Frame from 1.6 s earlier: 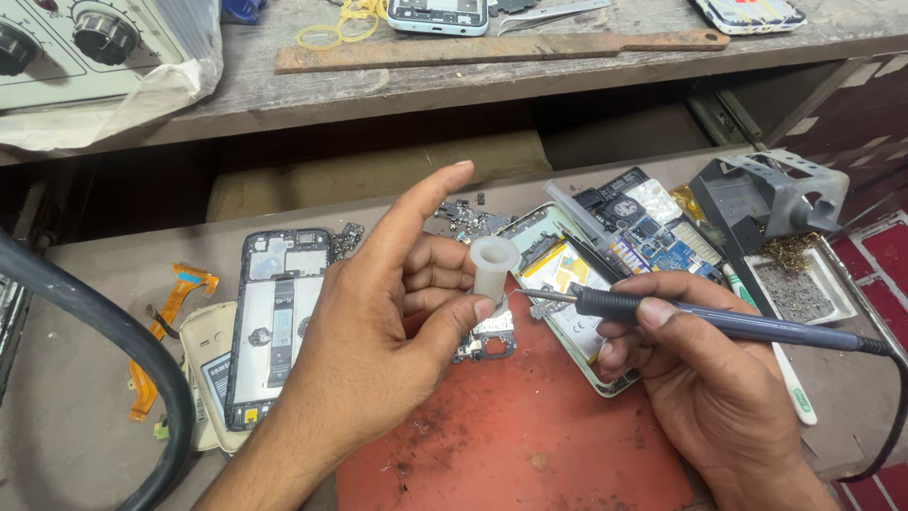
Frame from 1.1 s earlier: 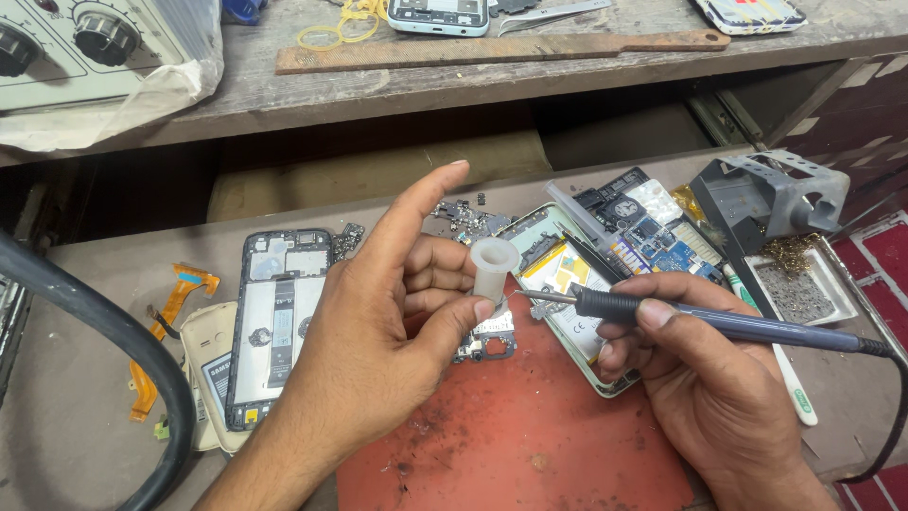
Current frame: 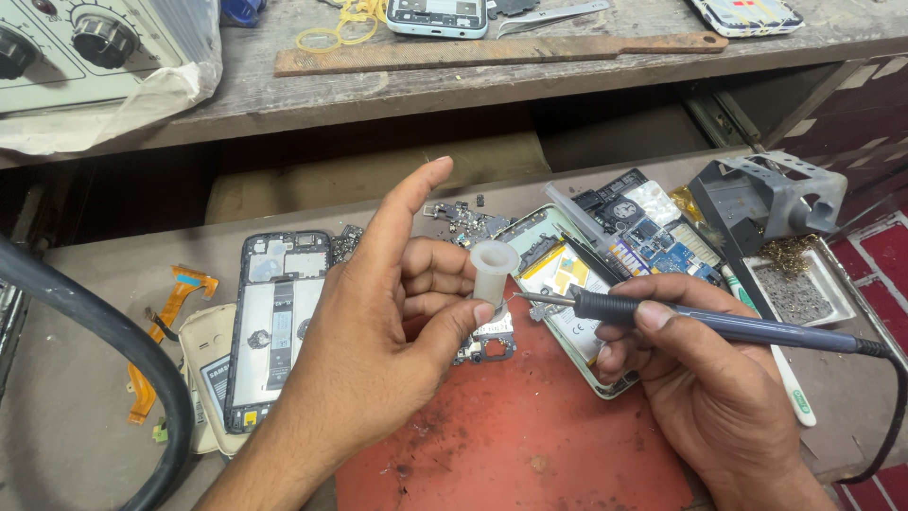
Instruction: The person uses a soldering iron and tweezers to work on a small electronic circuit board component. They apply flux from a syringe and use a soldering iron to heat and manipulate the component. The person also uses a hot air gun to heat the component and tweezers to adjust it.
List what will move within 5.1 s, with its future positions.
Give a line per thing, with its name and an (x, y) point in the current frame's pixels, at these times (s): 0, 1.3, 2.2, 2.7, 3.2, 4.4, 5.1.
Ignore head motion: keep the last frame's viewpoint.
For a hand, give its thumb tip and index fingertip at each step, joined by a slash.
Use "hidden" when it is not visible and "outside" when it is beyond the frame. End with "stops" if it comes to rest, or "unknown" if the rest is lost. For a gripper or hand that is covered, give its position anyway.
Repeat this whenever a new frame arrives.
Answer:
blue soldering iron with black grip: (695, 321) (697, 320) (697, 320) (693, 321) (691, 321) (847, 286) (858, 270)
white plastic solder wire spool: (491, 274) (491, 270) (492, 271) (387, 231) (378, 246) stops
left hand: (477, 310)/(443, 163) (476, 309)/(432, 163) (482, 308)/(437, 154) (384, 254)/(384, 195) (381, 270)/(384, 196) (623, 290)/(644, 288) (617, 210)/(617, 194)
right hand: (659, 315)/(623, 293) (660, 314)/(625, 291) (659, 315)/(625, 292) (659, 315)/(623, 293) (657, 314)/(622, 293) (839, 267)/(794, 244) outside/(852, 263)

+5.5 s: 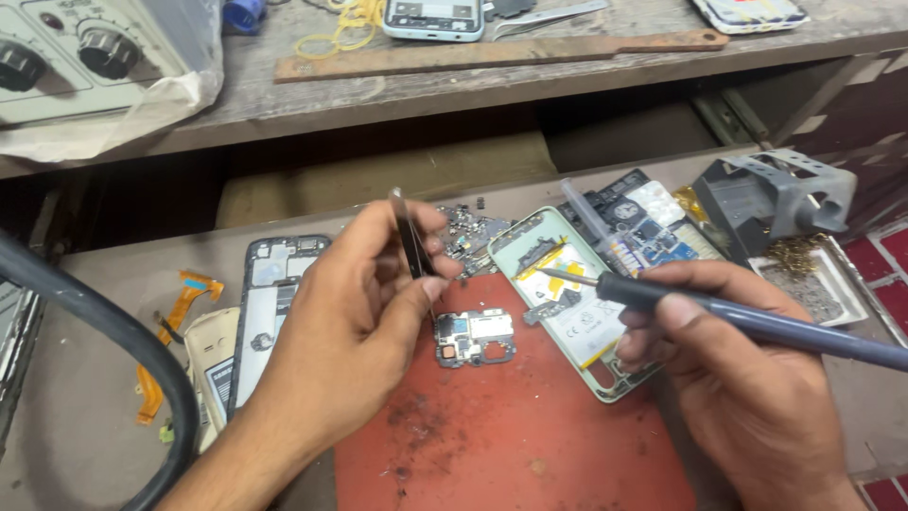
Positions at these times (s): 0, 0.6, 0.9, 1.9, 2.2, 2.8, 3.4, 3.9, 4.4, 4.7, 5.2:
blue soldering iron with black grip: (724, 315) (680, 336) (679, 338) (674, 351) (674, 352) (673, 371) (668, 407) stops
black tweezers: (414, 251) (416, 283) (424, 293) stops
left hand: (428, 283)/(436, 229) (432, 310)/(416, 271) (444, 322)/(439, 295) (446, 332)/(441, 303) (450, 332)/(442, 305) (450, 327)/(433, 298) stops
right hand: (684, 310)/(656, 277) (614, 328)/(593, 301) (612, 330)/(591, 303) (591, 343)/(576, 313) (591, 346)/(576, 316) (583, 365)/(572, 333) (572, 401)/(557, 362) (568, 400)/(553, 360) stops

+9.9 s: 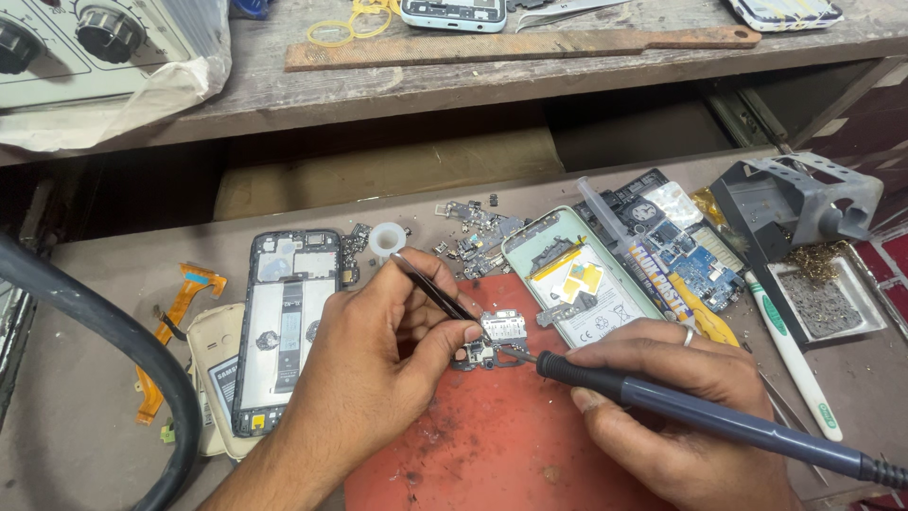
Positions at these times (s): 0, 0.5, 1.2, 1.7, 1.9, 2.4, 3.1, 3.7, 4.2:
blue soldering iron with black grip: (695, 412) (701, 410) (698, 413) (696, 414) (696, 414) (694, 413) (693, 411) (682, 405) (678, 404)

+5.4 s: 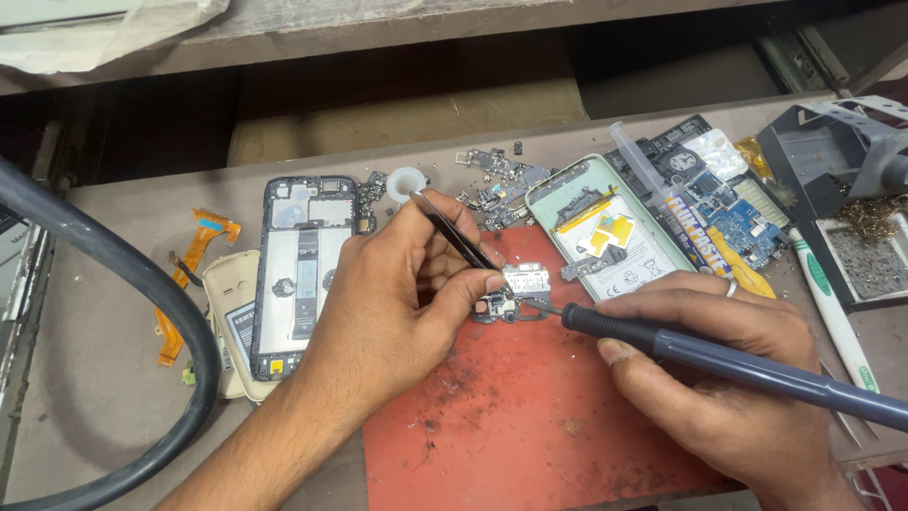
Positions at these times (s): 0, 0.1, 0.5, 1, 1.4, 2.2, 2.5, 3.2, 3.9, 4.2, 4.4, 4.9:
blue soldering iron with black grip: (714, 358) (714, 358) (713, 357) (717, 360) (727, 357) (728, 364) stops
right hand: (614, 352)/(603, 312) (614, 350)/(603, 310) (613, 350)/(601, 311) (613, 352)/(603, 312) (640, 344)/(634, 307) (631, 352)/(628, 319) (634, 352)/(625, 320) (634, 355)/(624, 317) stops

